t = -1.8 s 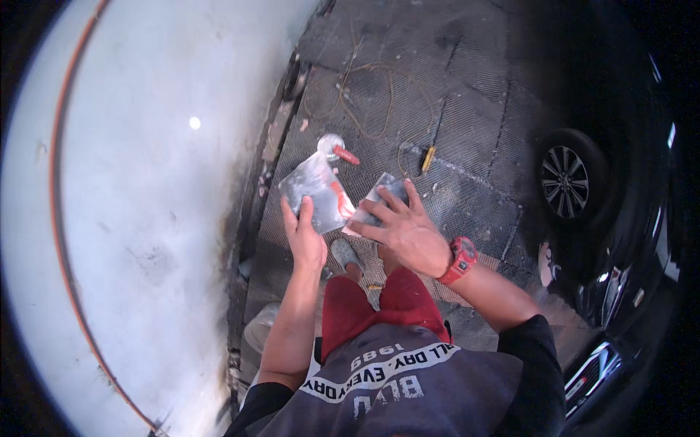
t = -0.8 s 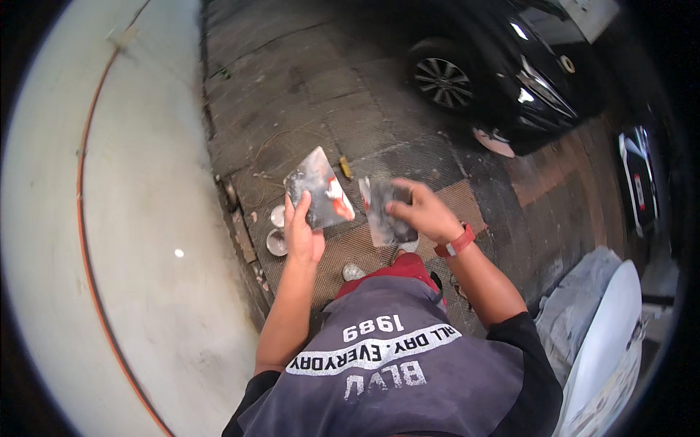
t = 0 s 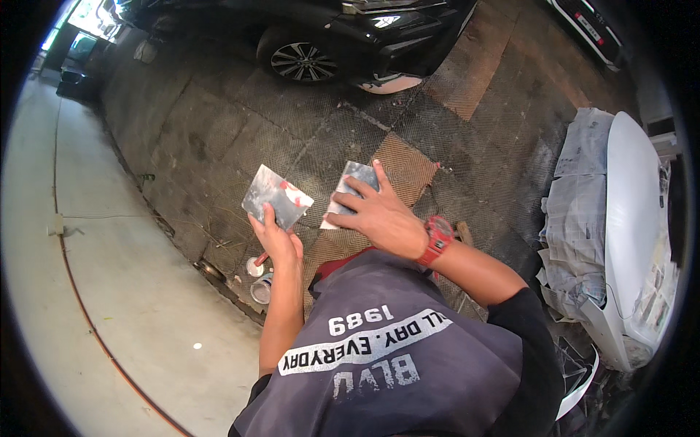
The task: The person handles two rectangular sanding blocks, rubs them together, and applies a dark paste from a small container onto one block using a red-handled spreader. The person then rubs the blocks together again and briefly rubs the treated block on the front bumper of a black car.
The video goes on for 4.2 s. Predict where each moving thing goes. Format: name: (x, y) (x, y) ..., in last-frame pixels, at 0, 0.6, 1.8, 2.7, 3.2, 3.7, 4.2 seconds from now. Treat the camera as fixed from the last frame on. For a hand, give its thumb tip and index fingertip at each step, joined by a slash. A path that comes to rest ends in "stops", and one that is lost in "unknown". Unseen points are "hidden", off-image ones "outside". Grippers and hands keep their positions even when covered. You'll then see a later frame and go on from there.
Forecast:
rectangular metal putty plate with a blob of filler: (277, 199) (344, 133) (344, 120) (350, 124) (344, 128) (360, 130) (349, 127)
rectangular metal putty spreader: (352, 197) (401, 139) (392, 152) (385, 138) (412, 132) (418, 128) (390, 140)
left hand: (269, 199)/(262, 190) (336, 136)/(331, 123) (332, 119)/(324, 108) (341, 124)/(339, 112) (337, 131)/(331, 119) (353, 131)/(345, 118) (336, 128)/(333, 114)
right hand: (352, 224)/(324, 219) (408, 159)/(381, 145) (397, 156)/(385, 129) (397, 174)/(376, 145) (412, 159)/(387, 139) (414, 155)/(389, 134) (401, 171)/(384, 141)

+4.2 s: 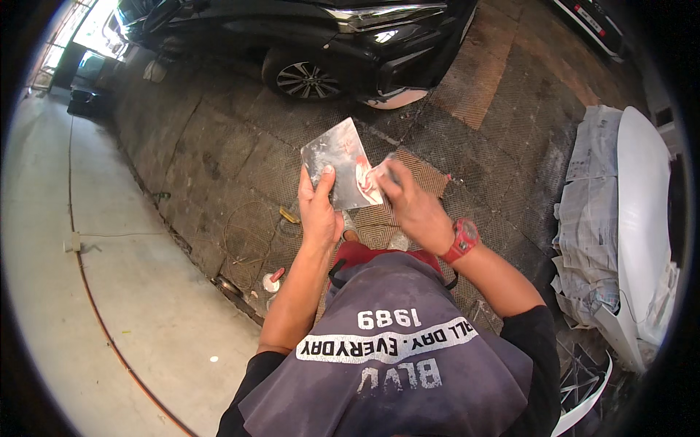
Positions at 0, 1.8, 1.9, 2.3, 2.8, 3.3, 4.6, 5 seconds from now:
rectangular metal putty plate with a blob of filler: (341, 165) (333, 190) (332, 191) (341, 180) (339, 178) (319, 173) (357, 223) (344, 207)
rectangular metal putty spreader: (382, 175) (402, 175) (401, 174) (395, 183) (380, 189) (371, 224) (415, 195) (414, 183)
left hand: (328, 169)/(325, 153) (325, 191)/(319, 175) (325, 191)/(318, 175) (335, 185)/(319, 168) (328, 182)/(323, 164) (304, 177)/(293, 162) (347, 213)/(349, 191) (338, 201)/(337, 180)
right hand: (395, 205)/(375, 178) (402, 203)/(381, 182) (402, 203)/(379, 182) (390, 211)/(370, 193) (391, 217)/(368, 194) (375, 220)/(363, 190) (381, 238)/(367, 219) (422, 203)/(402, 180)

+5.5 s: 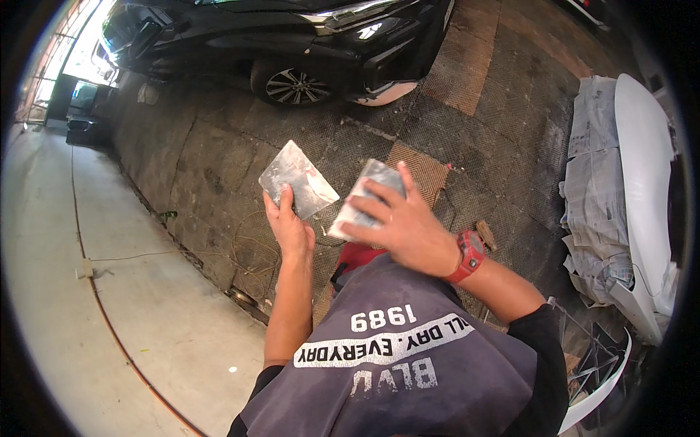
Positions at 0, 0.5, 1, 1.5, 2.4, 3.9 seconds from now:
rectangular metal putty plate with a blob of filler: (297, 180) (333, 183) (351, 204) (326, 177) (328, 188) (352, 198)
rectangular metal putty spreader: (369, 201) (371, 187) (407, 177) (379, 189) (380, 168) (398, 167)
left hand: (288, 182)/(283, 170) (319, 183)/(318, 166) (332, 190)/(334, 169) (321, 184)/(310, 167) (312, 189)/(304, 175) (337, 196)/(346, 184)
right hand: (374, 235)/(344, 227) (379, 197)/(357, 162) (409, 168)/(401, 147) (379, 214)/(357, 197) (379, 201)/(355, 185) (404, 158)/(393, 151)

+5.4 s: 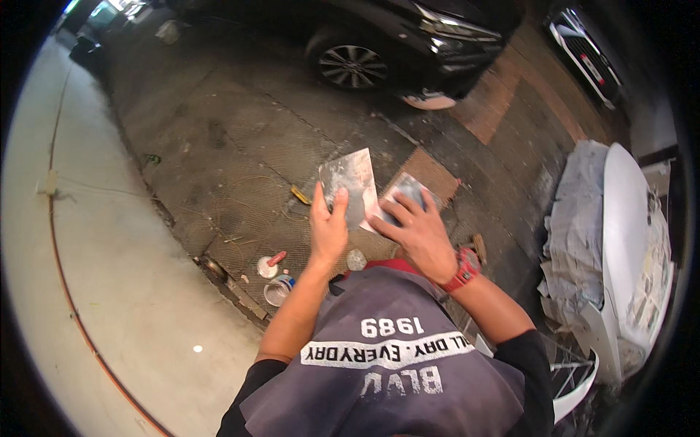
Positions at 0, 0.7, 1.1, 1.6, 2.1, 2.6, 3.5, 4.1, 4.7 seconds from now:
rectangular metal putty plate with a blob of filler: (349, 189) (327, 181) (313, 181) (355, 192) (350, 180) (326, 173) (345, 184) (384, 161) (488, 140)
rectangular metal putty spreader: (401, 205) (387, 189) (385, 204) (401, 189) (411, 183) (351, 225) (414, 196) (416, 214) (522, 181)
left hand: (341, 191)/(332, 175) (317, 184)/(312, 171) (303, 184)/(299, 171) (339, 185)/(341, 169) (337, 179)/(335, 162) (318, 176)/(314, 163) (335, 183)/(336, 168) (376, 161)/(374, 149) (485, 134)/(478, 124)
right hand: (398, 235)/(376, 219) (391, 220)/(362, 201) (384, 235)/(357, 222) (403, 212)/(393, 175) (414, 207)/(399, 175) (370, 248)/(340, 233) (416, 217)/(397, 191) (427, 235)/(410, 212) (525, 185)/(519, 163)

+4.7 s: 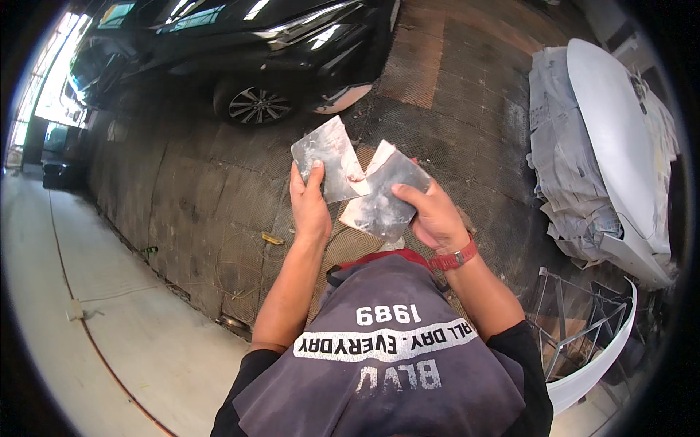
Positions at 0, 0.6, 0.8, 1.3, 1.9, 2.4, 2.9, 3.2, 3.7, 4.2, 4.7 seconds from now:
rectangular metal putty plate with a blob of filler: (330, 161) (415, 122) (432, 105) (409, 29) (417, 9) (411, 12) (401, 25) (423, 25) (429, 21) (403, 22) (412, 23)
rectangular metal putty spreader: (385, 191) (468, 153) (477, 99) (430, 31) (442, 1) (444, 7) (441, 15) (445, 7) outside (453, 19) (442, 1)
left hand: (316, 161)/(313, 148) (410, 115)/(409, 105) (426, 94)/(416, 90) (402, 27)/(399, 25) (408, 2)/(393, 5) (409, 10)/(398, 10) (397, 24)/(383, 27) (415, 19)/(401, 22) (420, 14)/(406, 17) (403, 21)/(392, 22) (412, 22)/(399, 24)
right hand: (387, 197)/(376, 168) (466, 156)/(466, 142) (471, 120)/(457, 96) (438, 57)/(423, 30) (452, 13)/(430, 2) (462, 22)/(446, 6) (449, 15)/(426, 12) (443, 1)/(429, 3) (446, 4)/outside (470, 28)/(457, 19) (458, 11)/(441, 8)

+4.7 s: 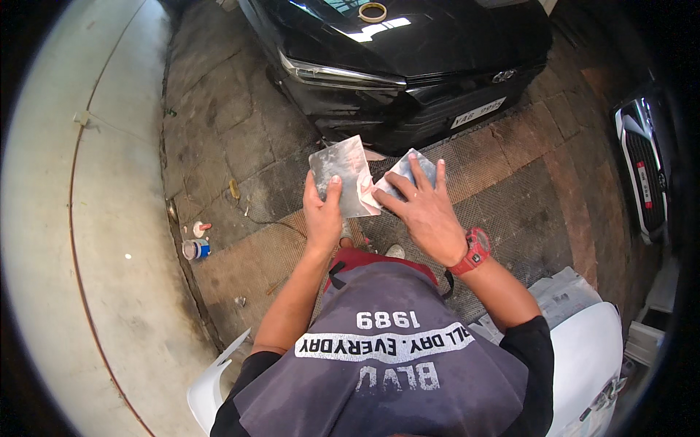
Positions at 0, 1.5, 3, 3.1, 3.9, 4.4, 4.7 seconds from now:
rectangular metal putty plate with a blob of filler: (343, 177) (338, 166) (357, 190) (362, 191) (350, 171) (353, 178) (341, 169)
rectangular metal putty spreader: (405, 181) (392, 189) (401, 180) (404, 182) (401, 190) (408, 183) (392, 197)
left hand: (336, 179)/(331, 166) (327, 168)/(324, 153) (349, 185)/(351, 170) (352, 187)/(353, 172) (344, 173)/(337, 162) (342, 176)/(344, 160) (329, 170)/(329, 155)
right hand: (412, 207)/(380, 191) (394, 200)/(385, 171) (413, 204)/(398, 172) (416, 201)/(402, 166) (401, 221)/(378, 203) (417, 200)/(397, 174) (398, 203)/(391, 170)

